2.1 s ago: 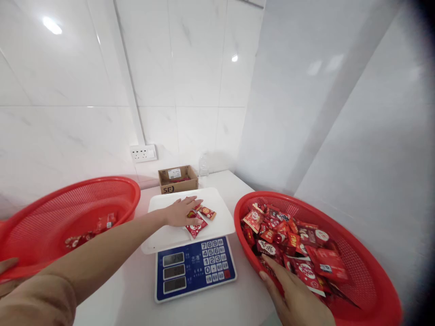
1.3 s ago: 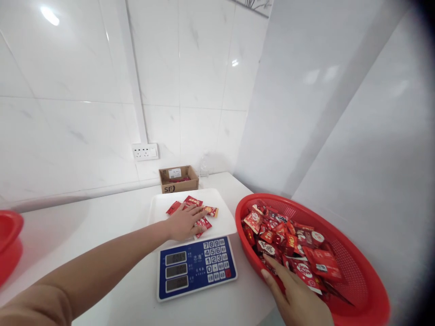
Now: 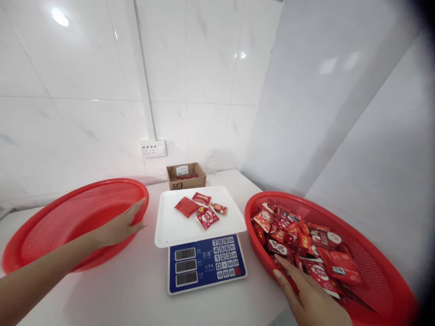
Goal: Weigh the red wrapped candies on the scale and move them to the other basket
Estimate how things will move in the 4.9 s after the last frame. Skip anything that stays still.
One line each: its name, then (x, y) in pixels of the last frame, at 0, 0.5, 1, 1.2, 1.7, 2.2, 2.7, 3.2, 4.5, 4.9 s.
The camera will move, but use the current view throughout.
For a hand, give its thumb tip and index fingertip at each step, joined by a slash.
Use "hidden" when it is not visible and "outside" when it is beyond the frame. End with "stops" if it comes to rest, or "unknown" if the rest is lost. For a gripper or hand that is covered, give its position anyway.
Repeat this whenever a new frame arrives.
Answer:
large red snack packet with yellow print: (186, 206) (189, 207) (190, 218) (204, 258) (197, 251) (204, 246) (192, 225) (164, 209) stops
left hand: (146, 220)/(145, 198) (185, 210)/(194, 203) (191, 211)/(192, 204) (209, 244)/(206, 236) (204, 228)/(196, 244) (203, 220)/(203, 235) (189, 215)/(191, 217) (199, 212)/(202, 206) (206, 214)/(202, 208) (208, 222)/(205, 213)
right hand: (278, 272)/(275, 258) (278, 272)/(275, 258) (264, 262)/(262, 241) (221, 249)/(218, 242) (216, 229)/(216, 246) (224, 222)/(227, 234) (227, 229)/(227, 224) (253, 237)/(251, 226) (254, 239)/(253, 228) (255, 240)/(254, 229)

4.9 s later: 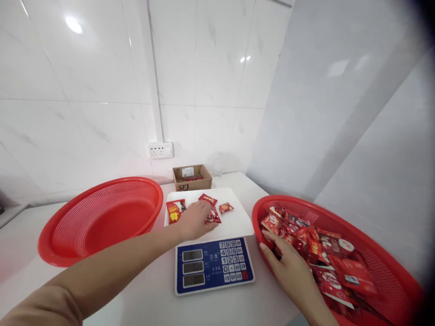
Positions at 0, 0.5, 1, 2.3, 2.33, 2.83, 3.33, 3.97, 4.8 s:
large red snack packet with yellow print: (175, 211) (175, 211) (179, 214) (126, 224) stops
red and white KitKat packet: (213, 216) (173, 209) (141, 202) stops
small red candy with yellow print: (206, 213) (206, 213) (206, 213) (213, 204) (213, 203) (208, 202) (142, 207) hidden hidden
left hand: (216, 224)/(212, 214) (162, 204)/(161, 191) (182, 212)/(185, 199) (210, 209)/(215, 200) (210, 209)/(216, 200) (201, 205)/(202, 200) (137, 206)/(146, 200) (229, 218)/(229, 211) unknown

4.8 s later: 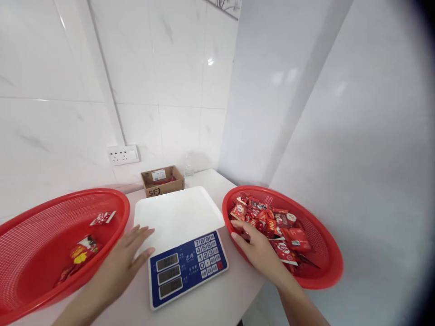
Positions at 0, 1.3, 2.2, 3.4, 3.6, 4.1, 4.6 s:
small red and white candy: hidden hidden hidden (200, 218) (200, 213) (182, 204) (182, 204)

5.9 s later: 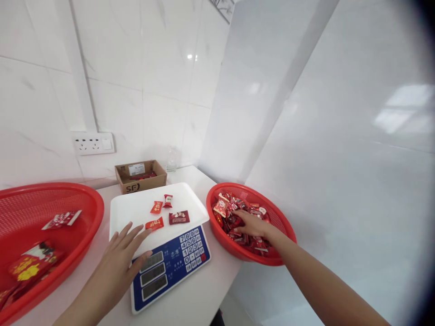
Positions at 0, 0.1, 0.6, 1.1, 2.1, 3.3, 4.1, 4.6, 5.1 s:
small maroon wrapped candy: hidden hidden hidden (226, 200) (173, 203) stops
left hand: (148, 250)/(151, 231) (148, 250)/(151, 231) (149, 251)/(151, 232) (146, 251)/(152, 232) (142, 250)/(148, 231) (144, 253)/(151, 232) (163, 239)/(164, 222) (212, 226)/(217, 227) (239, 226)/(238, 221)
right hand: (236, 229)/(232, 214) (237, 227)/(233, 217) (234, 224)/(230, 216) (223, 200)/(224, 202) (152, 220)/(149, 206) (185, 215)/(178, 211) (234, 243)/(230, 233) (239, 251)/(232, 238) (244, 253)/(233, 242)

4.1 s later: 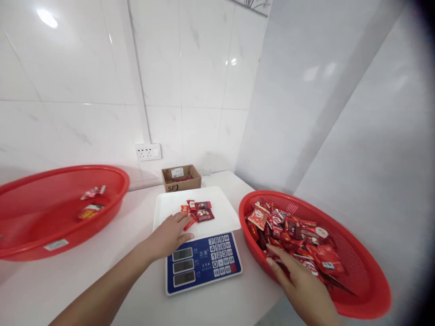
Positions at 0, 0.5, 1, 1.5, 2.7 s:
left hand: (192, 235)/(195, 220) (242, 234)/(248, 236) (281, 243)/(281, 236) (252, 215)/(253, 215) (207, 211)/(210, 205)
right hand: (270, 259)/(266, 247) (275, 270)/(267, 253) (283, 275)/(269, 259) (283, 278)/(270, 257) (282, 274)/(273, 257)

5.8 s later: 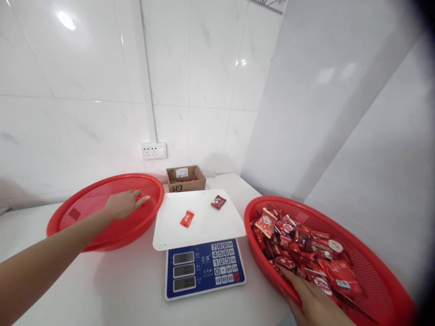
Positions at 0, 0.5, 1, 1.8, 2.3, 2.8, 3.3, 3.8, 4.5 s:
small maroon wrapped candy: (218, 202) (218, 202) (224, 198) (149, 208) hidden hidden hidden hidden hidden
red candies with white pattern: hidden hidden hidden hidden hidden hidden (283, 242) (280, 221) (199, 213)
red plastic basket: (107, 213) (107, 213) (107, 213) (107, 213) (113, 211) (117, 210) stops
left hand: (147, 194)/(140, 200) (198, 218)/(199, 212) (223, 201)/(220, 196) (144, 211)/(142, 206) unknown

